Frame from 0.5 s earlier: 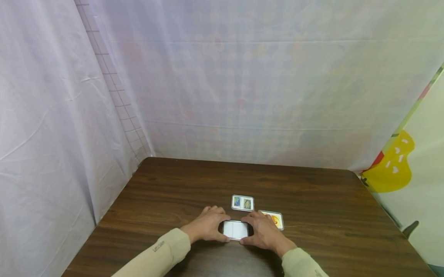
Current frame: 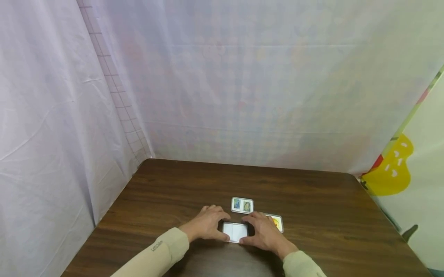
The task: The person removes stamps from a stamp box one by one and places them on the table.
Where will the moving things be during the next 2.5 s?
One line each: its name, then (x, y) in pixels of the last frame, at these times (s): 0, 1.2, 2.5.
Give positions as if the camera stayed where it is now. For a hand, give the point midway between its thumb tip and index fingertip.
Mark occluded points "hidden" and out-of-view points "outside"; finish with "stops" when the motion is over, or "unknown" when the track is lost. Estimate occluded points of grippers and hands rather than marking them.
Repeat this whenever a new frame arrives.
left hand: (236, 226) (233, 203) (243, 202)
right hand: (246, 227) (257, 201) (254, 204)

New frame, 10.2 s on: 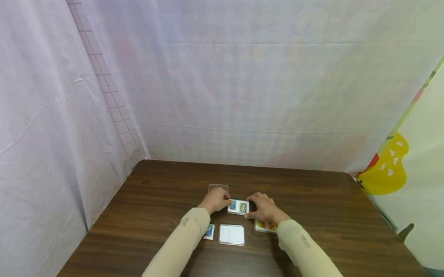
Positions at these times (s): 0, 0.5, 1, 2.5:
blue picture stamp: (232, 205) (233, 205) (232, 204) (220, 195)
left hand: (237, 199) (237, 200) (237, 198) (224, 191)

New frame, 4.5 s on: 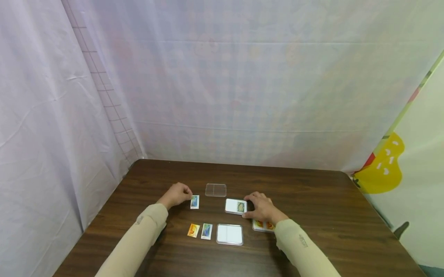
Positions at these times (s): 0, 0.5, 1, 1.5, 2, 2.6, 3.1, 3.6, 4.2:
left hand: (199, 195) (200, 195) (202, 193) (209, 191) (221, 189) (235, 191) (242, 194) (243, 196) (244, 198)

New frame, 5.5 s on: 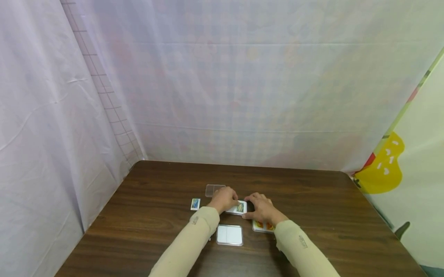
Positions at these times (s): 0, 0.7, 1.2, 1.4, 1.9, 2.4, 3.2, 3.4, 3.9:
olive green picture stamp: (240, 207) (240, 207) (239, 207) (239, 207) (239, 205) (237, 204) (226, 197) (222, 196) (209, 200)
left hand: (244, 200) (244, 200) (244, 200) (243, 199) (243, 197) (240, 196) (230, 193) (226, 192) (213, 196)

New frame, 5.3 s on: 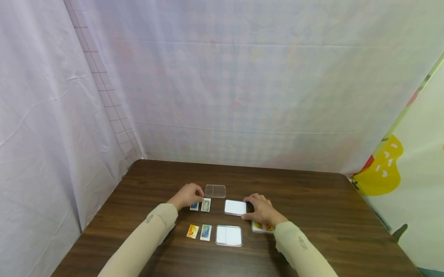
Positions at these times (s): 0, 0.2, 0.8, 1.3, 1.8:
left hand: (210, 197) (210, 196) (212, 192) (214, 188) (218, 187)

